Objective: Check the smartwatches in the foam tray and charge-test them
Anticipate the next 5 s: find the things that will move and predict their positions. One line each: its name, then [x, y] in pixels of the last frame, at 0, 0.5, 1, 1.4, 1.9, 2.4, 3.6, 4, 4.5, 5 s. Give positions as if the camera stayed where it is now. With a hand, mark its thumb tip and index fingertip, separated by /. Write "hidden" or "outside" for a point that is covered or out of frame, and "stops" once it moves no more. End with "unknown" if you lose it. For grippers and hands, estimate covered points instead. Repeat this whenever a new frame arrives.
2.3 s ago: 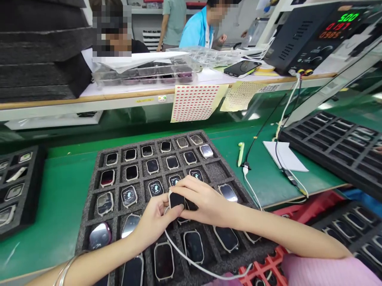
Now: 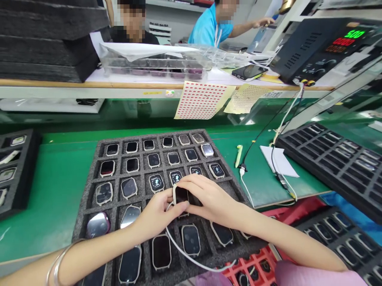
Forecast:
black charging dock with white cable: [178, 199] [175, 199] [178, 203] [179, 204] [182, 205] [184, 206] [184, 202] [182, 198] [174, 201] [175, 204]
silver smartwatch: [181, 195] [178, 197] [181, 201] [183, 202] [185, 204] [187, 205] hidden [230, 194] stops
silver smartwatch: hidden hidden hidden hidden hidden hidden [208, 197] [204, 198] [177, 199] [179, 202]
left hand: [189, 202]/[191, 198] [185, 201]/[184, 204] [189, 206]/[189, 206] [189, 207]/[189, 207] [191, 211]/[192, 207] [193, 213]/[194, 202] [191, 217]/[190, 212] [193, 228]/[192, 205] [186, 203]/[184, 205] [188, 208]/[185, 210]
right hand: [181, 204]/[176, 189] [180, 207]/[174, 188] [183, 213]/[176, 191] [184, 214]/[178, 192] [187, 215]/[182, 195] [188, 217]/[184, 195] [216, 206]/[205, 194] [204, 211]/[197, 188] [181, 208]/[173, 193] [181, 212]/[175, 195]

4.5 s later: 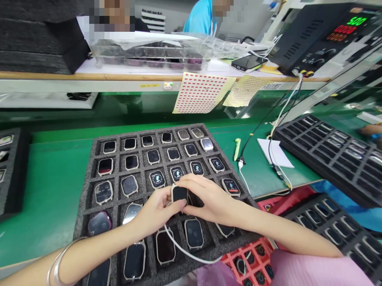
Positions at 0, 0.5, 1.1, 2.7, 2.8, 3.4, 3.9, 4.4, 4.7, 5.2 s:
black charging dock with white cable: [177, 197] [179, 200] [181, 201] [165, 207] [166, 204] [161, 207] [161, 208] [163, 207] [151, 211] [138, 212]
silver smartwatch: [180, 195] [182, 198] [190, 201] [210, 187] stops
silver smartwatch: hidden hidden hidden [167, 205] [169, 201] [165, 202] [165, 204] [171, 203] [187, 198] hidden
left hand: [189, 199]/[187, 201] [192, 204]/[188, 205] [195, 214]/[194, 201] [179, 216]/[177, 200] [179, 213]/[178, 199] [174, 210]/[175, 208] [172, 213]/[177, 207] [177, 225]/[177, 205] [161, 233]/[162, 224] [149, 226]/[149, 219]
right hand: [184, 204]/[176, 190] [185, 208]/[178, 192] [195, 208]/[188, 189] [174, 213]/[164, 194] [175, 210]/[164, 193] [171, 210]/[158, 197] [170, 215]/[158, 197] [175, 212]/[165, 193] [192, 206]/[181, 189] [158, 213]/[157, 198]

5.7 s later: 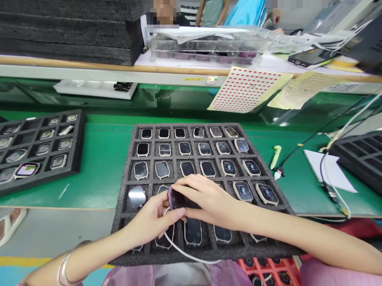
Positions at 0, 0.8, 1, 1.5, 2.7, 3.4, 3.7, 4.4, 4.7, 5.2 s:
black charging dock with white cable: [173, 203] [174, 208] [175, 209] [159, 200] [143, 208] [144, 215] [146, 213] [146, 212] [146, 207] [148, 213]
purple smartwatch: [177, 199] [178, 206] [178, 206] [190, 198] hidden [187, 193] [186, 193] [188, 189] stops
silver smartwatch: [162, 191] [162, 191] [162, 191] [162, 191] [150, 202] [150, 209] [151, 208] [151, 207] [150, 202] [152, 208]
left hand: [186, 209]/[187, 198] [185, 214]/[186, 211] [184, 214]/[187, 209] [169, 211]/[170, 207] [152, 209]/[156, 206] [151, 213]/[152, 220] [152, 213]/[152, 220] [149, 208]/[148, 209] [150, 205]/[148, 208] [153, 212]/[153, 207]
right hand: [179, 210]/[172, 190] [178, 220]/[173, 197] [179, 221]/[172, 197] [193, 206]/[187, 190] [145, 218]/[137, 200] [187, 204]/[188, 196] [183, 206]/[187, 196] [152, 222]/[139, 198] [148, 215]/[138, 196] [153, 226]/[140, 202]

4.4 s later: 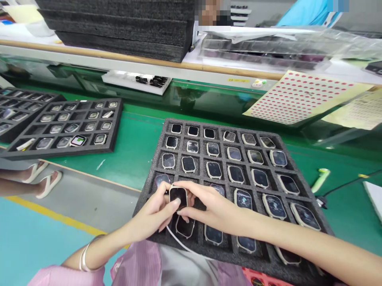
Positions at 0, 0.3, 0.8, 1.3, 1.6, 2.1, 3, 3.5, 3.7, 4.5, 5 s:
black charging dock with white cable: [177, 200] [176, 196] [177, 202] [180, 204] [180, 206] [161, 200] [162, 206] hidden hidden hidden hidden
silver smartwatch: [178, 198] [178, 193] [179, 199] [181, 202] [183, 203] [189, 182] hidden hidden hidden hidden hidden
purple smartwatch: [162, 182] [162, 182] [162, 182] [162, 182] [162, 182] [162, 182] [168, 199] [171, 193] [173, 192] [167, 204] [166, 217]
left hand: [180, 197]/[177, 198] [181, 195]/[177, 197] [183, 202]/[181, 198] [186, 206]/[182, 204] [187, 213]/[185, 195] [170, 214]/[169, 199] [177, 221]/[177, 197] [172, 214]/[170, 208] [173, 209]/[172, 203] [171, 208]/[173, 204] [162, 225]/[168, 226]
right hand: [181, 211]/[172, 186] [178, 204]/[171, 184] [183, 215]/[173, 189] [183, 215]/[176, 193] [185, 211]/[178, 190] [180, 186]/[171, 177] [168, 210]/[157, 195] unknown

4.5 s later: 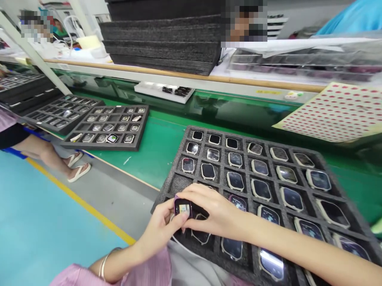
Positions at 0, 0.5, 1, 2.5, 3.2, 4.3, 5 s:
black charging dock with white cable: hidden hidden hidden [158, 231] [164, 240] [184, 217] [183, 218]
purple smartwatch: [183, 209] [181, 220] [182, 225] hidden [185, 175] stops
silver smartwatch: hidden [170, 202] [170, 202] [177, 199] [167, 236] [184, 214] [185, 216]
silver smartwatch: hidden hidden hidden hidden [191, 244] [191, 244] [204, 218]
left hand: [189, 211]/[191, 208] [182, 223]/[186, 227] [183, 227]/[184, 233] [164, 244]/[166, 240] [174, 242]/[176, 240] [193, 218]/[192, 223] [192, 222]/[190, 220]
right hand: [183, 221]/[177, 201] [189, 227]/[176, 207] [191, 232]/[176, 210] [177, 212]/[170, 194] [171, 248]/[164, 219] [213, 240]/[203, 203] [189, 226]/[184, 210]

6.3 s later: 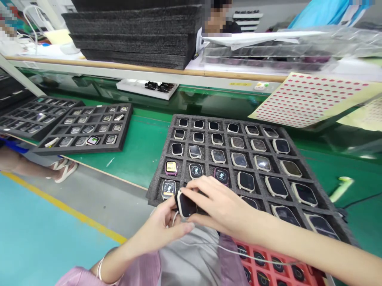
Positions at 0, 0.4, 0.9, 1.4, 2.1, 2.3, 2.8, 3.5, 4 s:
black charging dock with white cable: [178, 203] [181, 206] [182, 207] [182, 209] [188, 207] [198, 201] [199, 213] stops
silver smartwatch: [187, 203] [184, 203] [184, 204] [185, 206] [195, 196] stops
silver smartwatch: hidden hidden hidden hidden [216, 206] [212, 204] [193, 211] [195, 219] [191, 218]
left hand: [193, 223]/[193, 203] [190, 206]/[194, 198] [189, 206]/[190, 209] [188, 209]/[191, 206] [192, 214]/[199, 212] [203, 211]/[208, 212] [214, 228]/[211, 210] [211, 217]/[212, 220] [207, 218]/[212, 214]
right hand: [190, 214]/[184, 195] [185, 211]/[180, 196] [185, 214]/[179, 195] [187, 218]/[180, 197] [223, 212]/[224, 201] [221, 214]/[217, 199] [208, 221]/[198, 203] [209, 222]/[199, 205] [204, 229]/[197, 205]

